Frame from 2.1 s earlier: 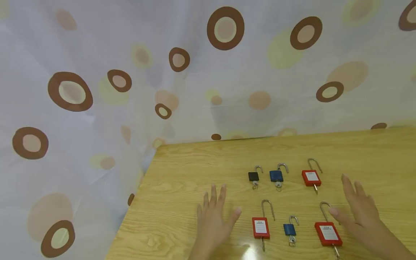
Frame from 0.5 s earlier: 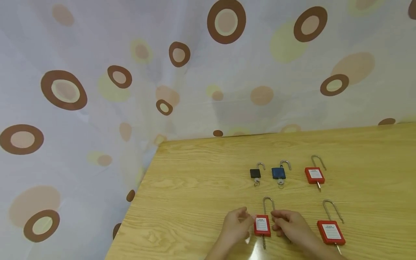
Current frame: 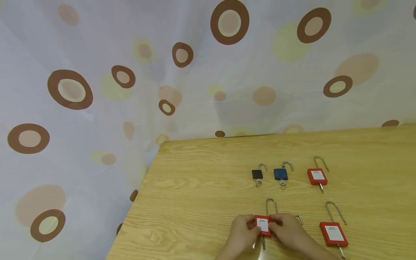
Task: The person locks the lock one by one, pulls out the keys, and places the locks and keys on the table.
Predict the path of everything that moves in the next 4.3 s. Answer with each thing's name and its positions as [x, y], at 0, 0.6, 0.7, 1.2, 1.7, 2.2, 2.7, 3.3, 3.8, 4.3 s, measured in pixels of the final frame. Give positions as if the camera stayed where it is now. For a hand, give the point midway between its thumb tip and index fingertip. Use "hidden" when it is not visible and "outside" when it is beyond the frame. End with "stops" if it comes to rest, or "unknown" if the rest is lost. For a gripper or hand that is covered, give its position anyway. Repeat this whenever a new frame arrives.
red padlock with white label: [263, 225] [263, 224] [262, 224] [259, 223] [265, 226] [267, 228] [275, 236] [273, 234] stops
silver key of red padlock: [263, 243] [264, 242] [264, 242] [260, 243] [267, 247] [268, 249] [274, 256] [271, 254] stops
left hand: [262, 219] [263, 216] [262, 215] [260, 213] [269, 218] [271, 220] [277, 226] [275, 223] stops
right hand: [270, 217] [269, 216] [270, 215] [268, 215] [274, 216] [276, 211] [278, 197] [275, 194] [274, 196] [273, 199]

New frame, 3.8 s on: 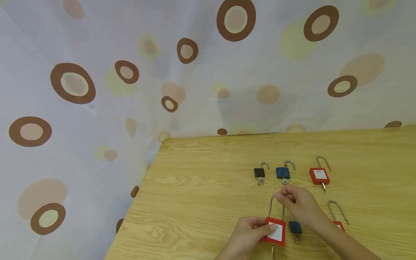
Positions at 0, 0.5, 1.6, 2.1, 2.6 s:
red padlock with white label: [275, 230] [275, 230] [268, 216] stops
silver key of red padlock: [272, 251] [273, 250] [269, 234] stops
left hand: [277, 220] [277, 220] [270, 207] stops
right hand: [277, 194] [275, 198] [272, 228] [273, 231] [272, 231]

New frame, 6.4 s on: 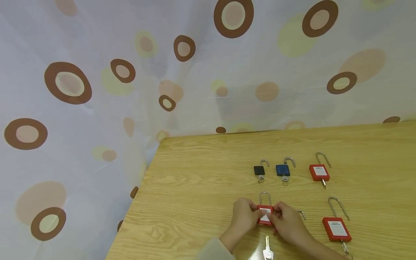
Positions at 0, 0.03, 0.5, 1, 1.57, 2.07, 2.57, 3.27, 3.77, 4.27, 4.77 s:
small blue padlock: [302, 215] [302, 215] [302, 215] [302, 215] [302, 215] [304, 223] [304, 223] [301, 208] [302, 210] [306, 217] [302, 217]
small silver key with ring: [299, 235] [299, 235] [299, 235] [299, 235] [299, 235] hidden hidden [295, 222] [294, 225] [299, 234] [297, 234]
left hand: [265, 209] [265, 210] [264, 212] [263, 209] [297, 212] [297, 220] [298, 219] [300, 203] [299, 206] [305, 217] [302, 214]
right hand: [271, 210] [271, 211] [270, 212] [274, 202] [307, 214] [299, 219] unknown

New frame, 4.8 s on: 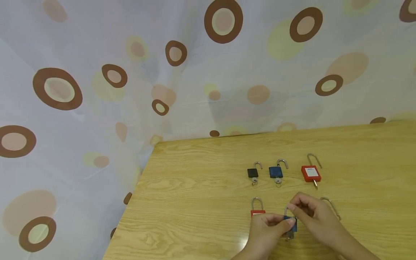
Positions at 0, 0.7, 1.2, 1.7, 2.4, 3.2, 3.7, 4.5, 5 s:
small blue padlock: [291, 223] [288, 223] [286, 223] [285, 220] [284, 213] [283, 214] [274, 208] [260, 200] [264, 204]
small silver key with ring: [290, 235] [287, 234] [285, 234] [287, 232] [288, 224] [286, 226] [283, 233] [294, 248] [294, 249]
left hand: [294, 215] [293, 215] [291, 216] [288, 211] [286, 205] [285, 205] unknown
right hand: [291, 204] [290, 207] [289, 210] [291, 204] [289, 220] [288, 222] [287, 231] [299, 247] [300, 248]

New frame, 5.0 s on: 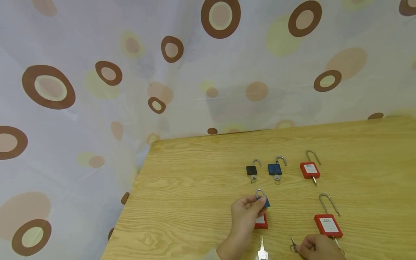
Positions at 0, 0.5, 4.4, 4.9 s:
small blue padlock: [263, 202] [278, 213] [289, 217] [289, 217]
left hand: [267, 195] [281, 205] unknown
right hand: [299, 245] [298, 222] [330, 217] [335, 214]

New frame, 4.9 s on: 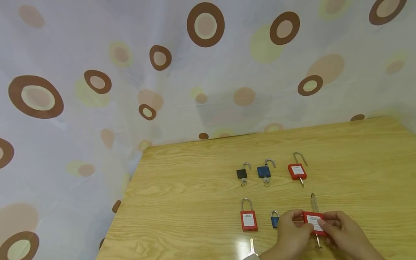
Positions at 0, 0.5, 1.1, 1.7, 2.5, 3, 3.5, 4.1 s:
red padlock with white label: [315, 223] [308, 221] [303, 225] [307, 236] [306, 231] [304, 232] [291, 215] [289, 216]
silver key of red padlock: [318, 242] [310, 241] [305, 246] [307, 253] [306, 251] [304, 252] [296, 234] [295, 234]
left hand: [310, 215] [308, 212] [305, 216] [308, 225] [307, 218] [305, 219] [293, 205] [290, 205]
right hand: [321, 213] [314, 208] [309, 203] [300, 194] [298, 194] [296, 197] [293, 226] [295, 231]

